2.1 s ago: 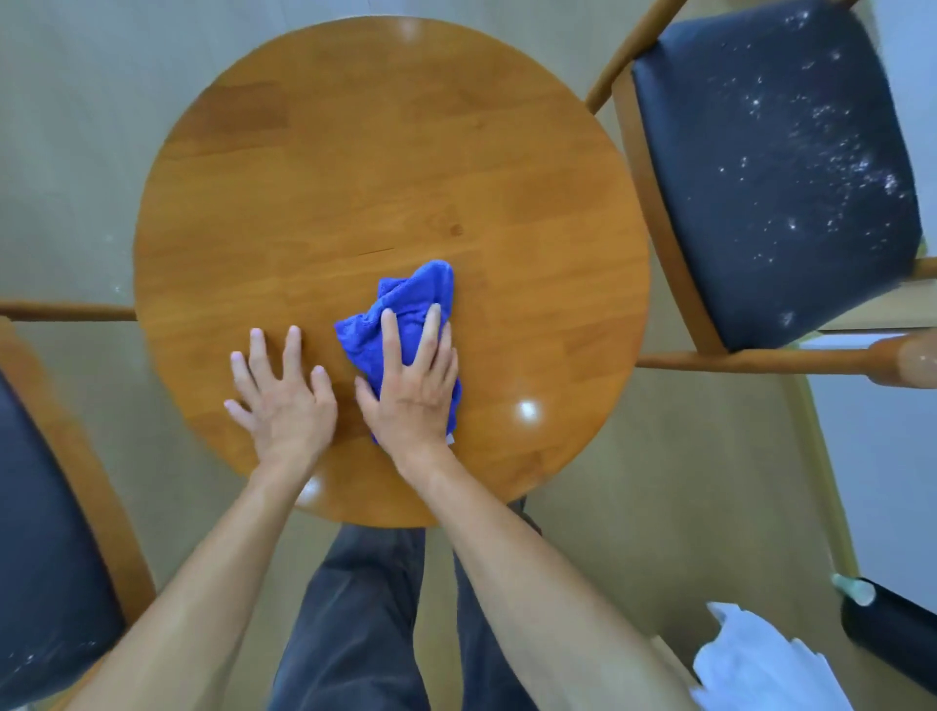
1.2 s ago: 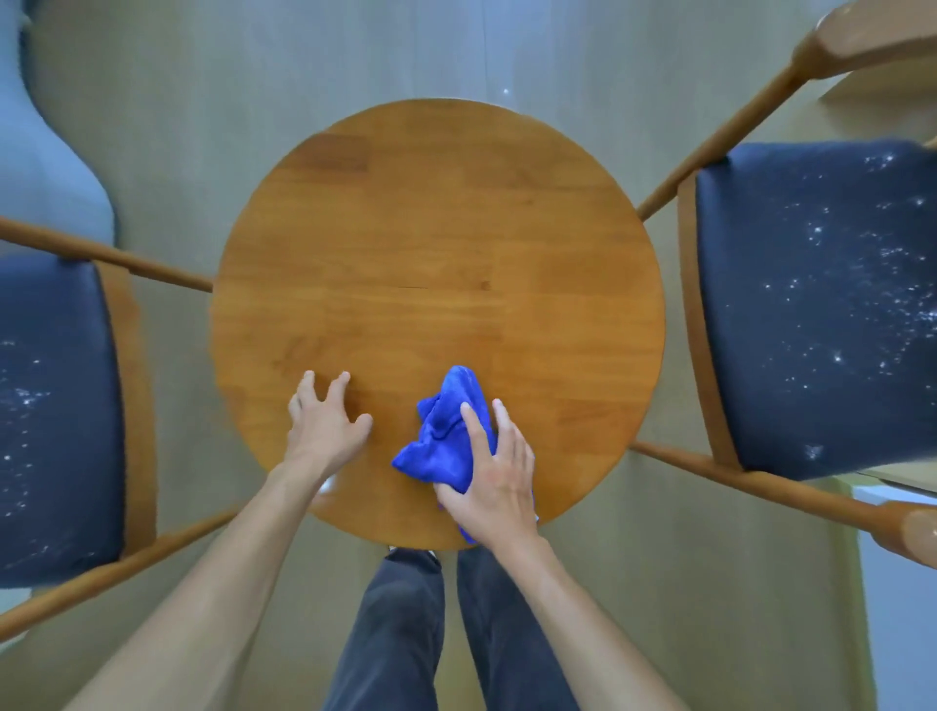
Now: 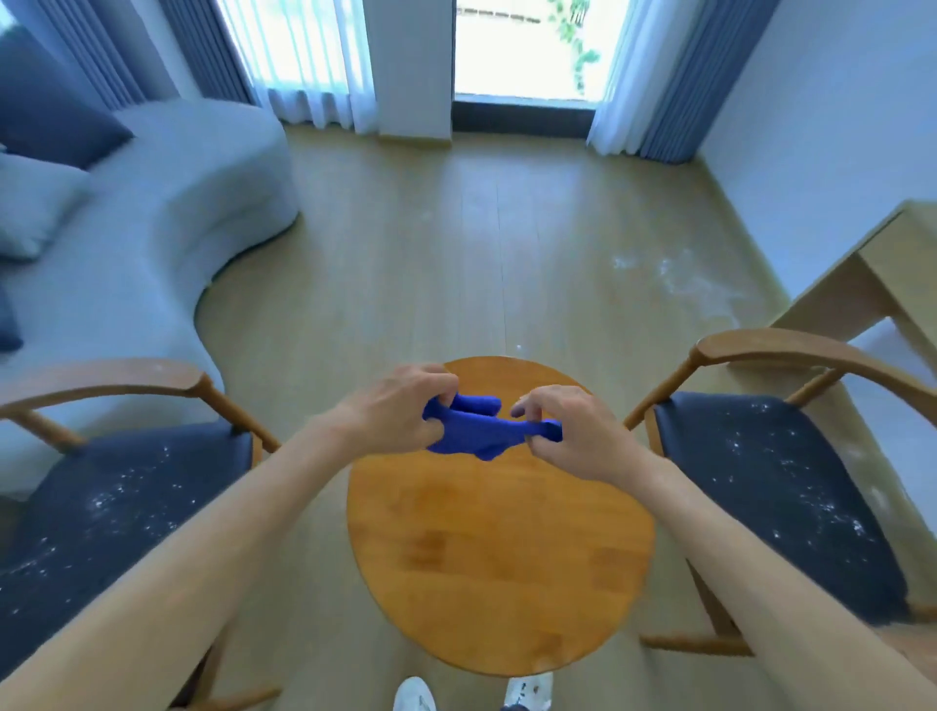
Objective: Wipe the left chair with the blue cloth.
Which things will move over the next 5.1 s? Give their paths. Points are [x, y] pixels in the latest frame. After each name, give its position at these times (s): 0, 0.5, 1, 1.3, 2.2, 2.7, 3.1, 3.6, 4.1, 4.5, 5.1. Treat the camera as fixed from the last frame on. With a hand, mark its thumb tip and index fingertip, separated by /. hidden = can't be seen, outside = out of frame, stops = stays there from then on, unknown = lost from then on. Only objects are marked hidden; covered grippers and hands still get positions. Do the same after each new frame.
blue cloth: [483, 430] [468, 352] [433, 288] [443, 323] [389, 283] [383, 279] [445, 289] [480, 291] [455, 317] [453, 327] [278, 398]
left hand: [428, 423]/[431, 415] [428, 287]/[401, 279] [397, 191]/[370, 200] [378, 261]/[381, 253] [309, 147]/[347, 127] [291, 138]/[314, 120] [308, 213]/[309, 182] [423, 268]/[387, 232] [387, 235]/[379, 240] [388, 255]/[425, 248] [230, 347]/[156, 297]
right hand: [538, 441]/[536, 432] [579, 282]/[559, 277] [577, 204]/[551, 209] [567, 208]/[535, 217] [457, 308]/[457, 294] [467, 301]/[463, 303] [522, 201]/[488, 226] [530, 187]/[493, 203] [504, 223]/[486, 233] [414, 261]/[425, 248] [264, 470]/[218, 350]

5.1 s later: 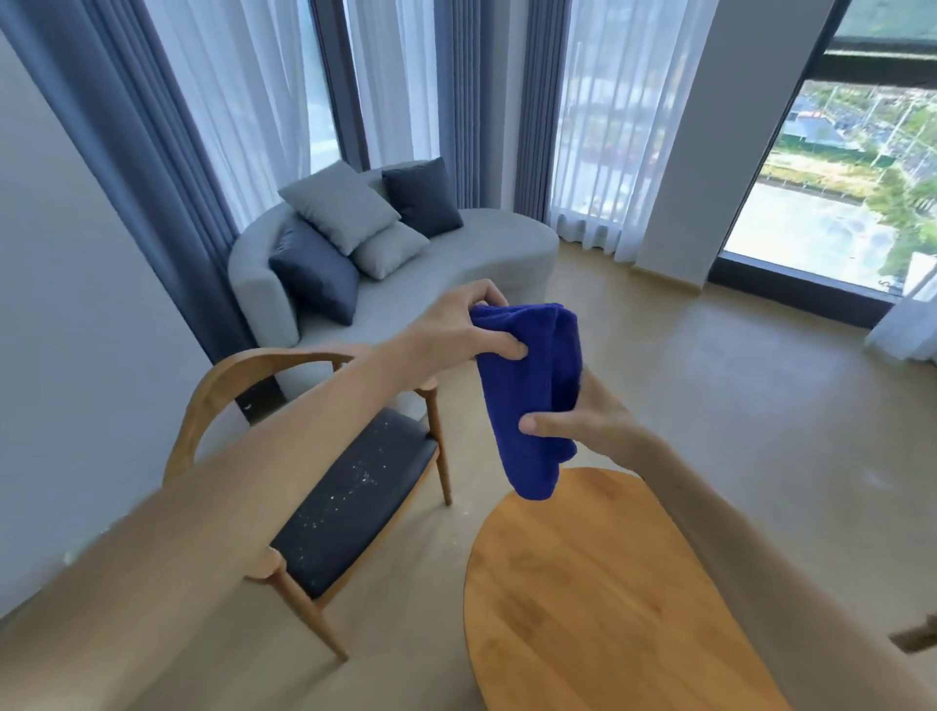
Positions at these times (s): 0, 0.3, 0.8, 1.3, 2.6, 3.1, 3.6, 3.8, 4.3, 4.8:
blue cloth: [533, 393] [344, 377] [130, 431] [209, 408] [361, 397] [354, 412] [345, 411] [356, 401] [317, 411] [264, 496]
left hand: [527, 357]/[510, 323] [318, 346]/[308, 317] [97, 416]/[107, 390] [197, 392]/[205, 377] [310, 354]/[325, 338] stops
right hand: [514, 422]/[514, 358] [361, 410]/[348, 351] [157, 446]/[131, 409] [210, 420]/[214, 403] [358, 417]/[359, 396] [355, 427]/[354, 407] [351, 419]/[350, 404] [356, 413]/[358, 397] [319, 419]/[319, 406] [260, 503]/[252, 495]

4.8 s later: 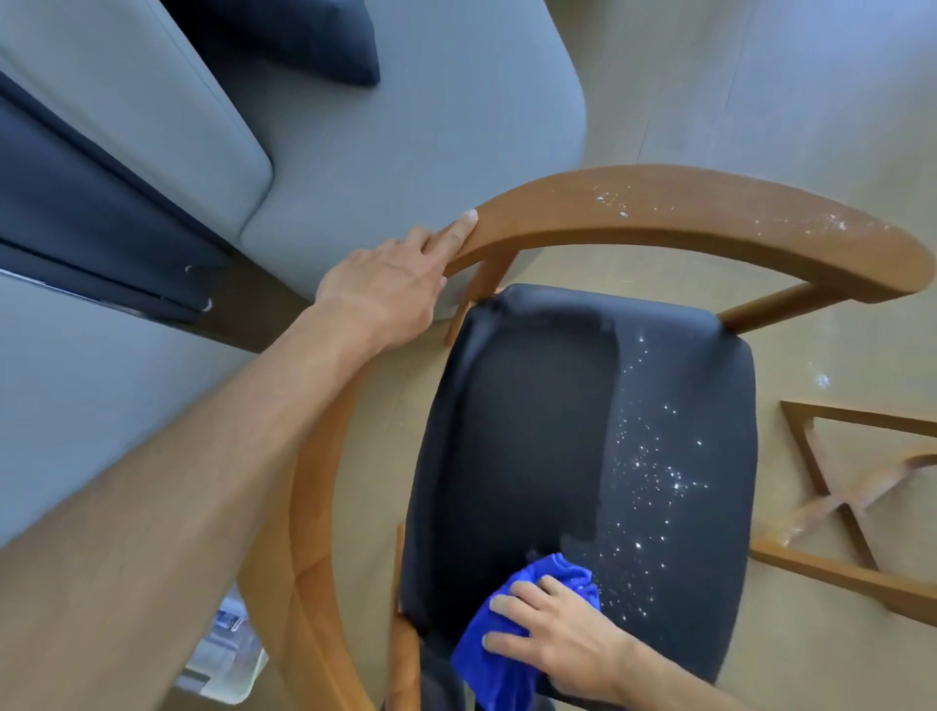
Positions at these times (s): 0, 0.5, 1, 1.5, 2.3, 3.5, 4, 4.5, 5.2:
blue cloth: [520, 627] [616, 451] [700, 338] [666, 558] [600, 369] [543, 591] [600, 535] [601, 573] [595, 567]
left hand: [441, 268]/[468, 203] [442, 268]/[467, 200] [441, 272]/[466, 205] [442, 272]/[465, 206] [437, 272]/[462, 207] [435, 265]/[458, 197] [434, 276]/[455, 209] [397, 346]/[387, 274] [395, 344]/[382, 270]
right hand: [530, 650]/[499, 642] [642, 494]/[609, 445] [732, 367]/[702, 325] [716, 574]/[664, 535] [632, 400]/[605, 353] [554, 578]/[525, 589] [626, 595]/[596, 531] [569, 618]/[561, 549] [573, 597]/[568, 548]

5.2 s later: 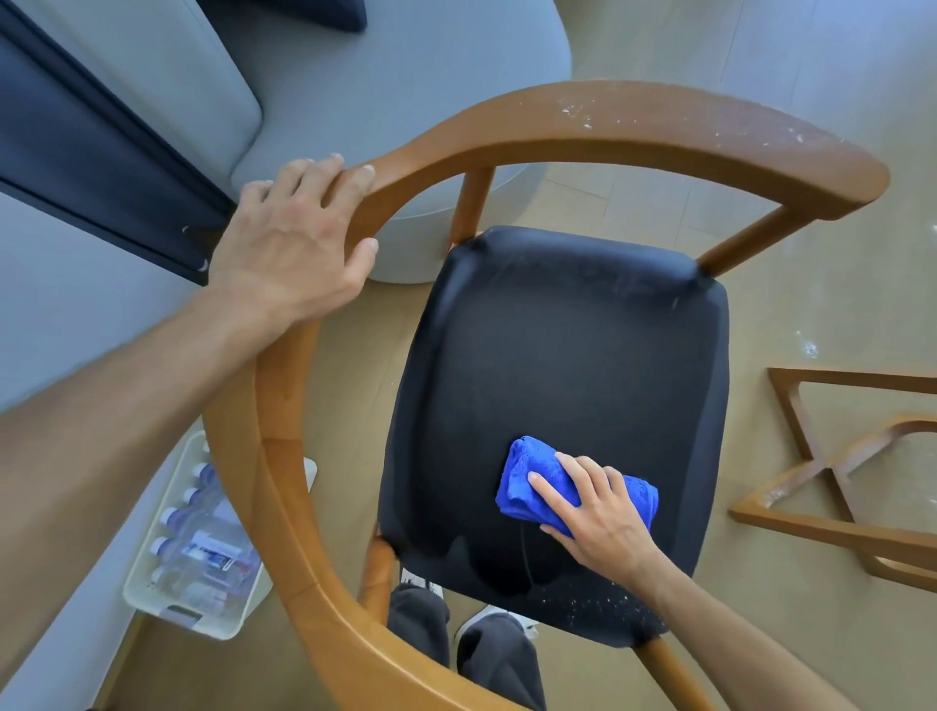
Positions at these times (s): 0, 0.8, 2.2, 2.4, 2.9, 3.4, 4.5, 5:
blue cloth: [568, 490] [595, 429] [489, 412] [539, 585] [447, 489] [750, 598] [714, 359] [725, 322]
right hand: [546, 517]/[543, 472] [606, 425]/[588, 380] [484, 421]/[474, 376] [548, 605]/[496, 572] [453, 501]/[412, 483] [788, 625]/[710, 591] [702, 345]/[744, 319] [722, 299]/[766, 279]

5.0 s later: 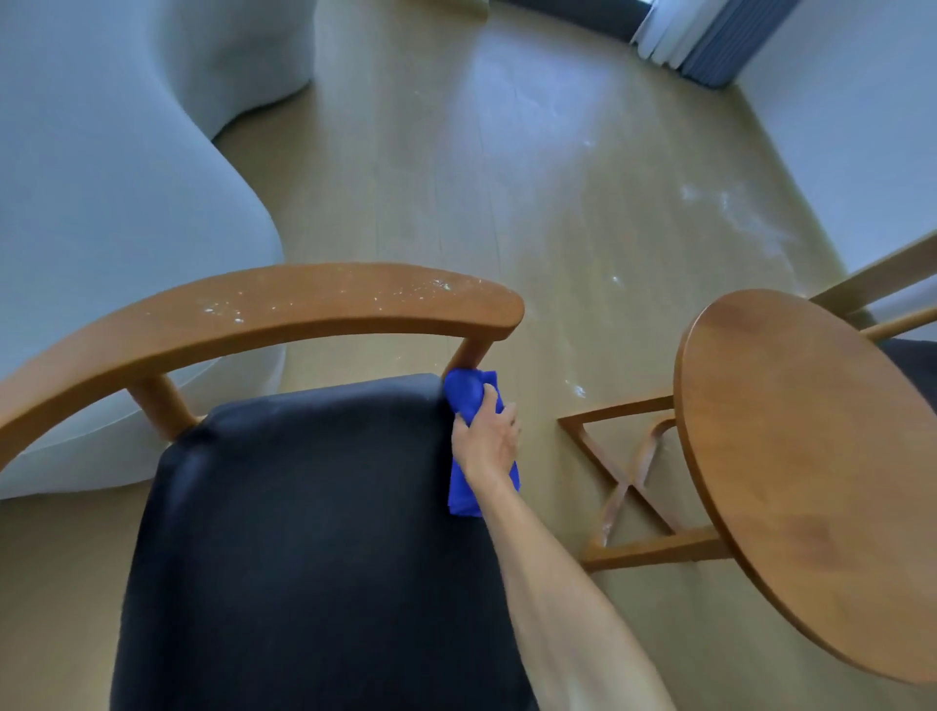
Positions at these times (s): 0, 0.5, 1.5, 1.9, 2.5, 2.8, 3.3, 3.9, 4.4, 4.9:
blue cloth: [477, 432] outside [355, 494] [342, 519] [319, 565] [364, 469] [333, 534] [363, 500] [354, 515] [363, 452]
right hand: [465, 413]/[493, 383] outside [321, 531]/[329, 470] unknown

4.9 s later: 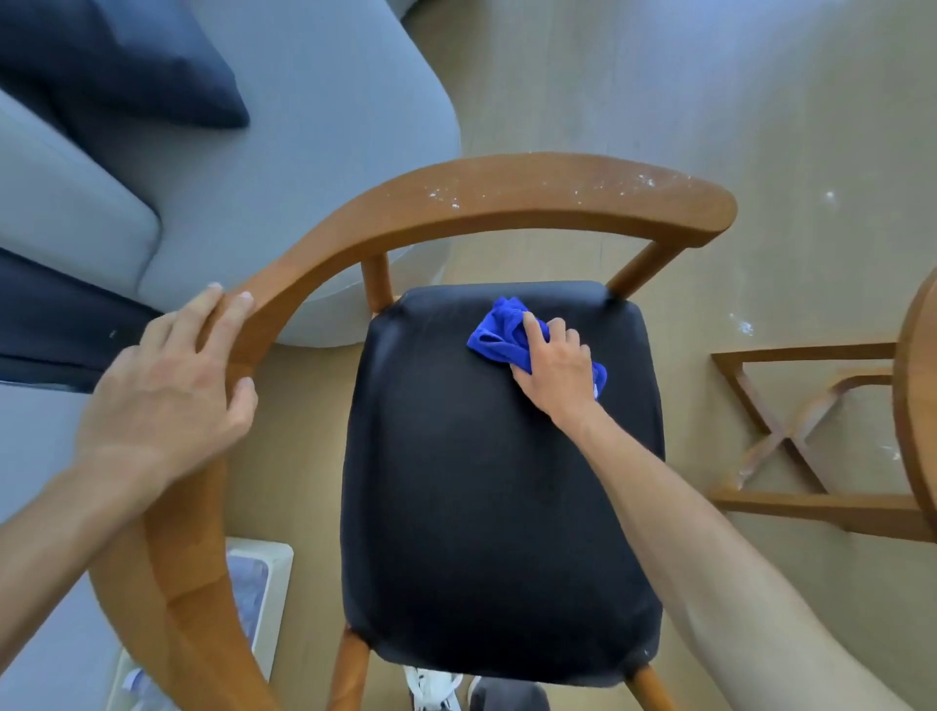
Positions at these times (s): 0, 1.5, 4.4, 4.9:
blue cloth: [527, 344] [583, 543] outside hidden
left hand: [241, 381]/[238, 296] [253, 374]/[238, 298] [291, 670]/[289, 643] unknown
right hand: [517, 367]/[535, 323] [588, 603]/[576, 538] outside unknown

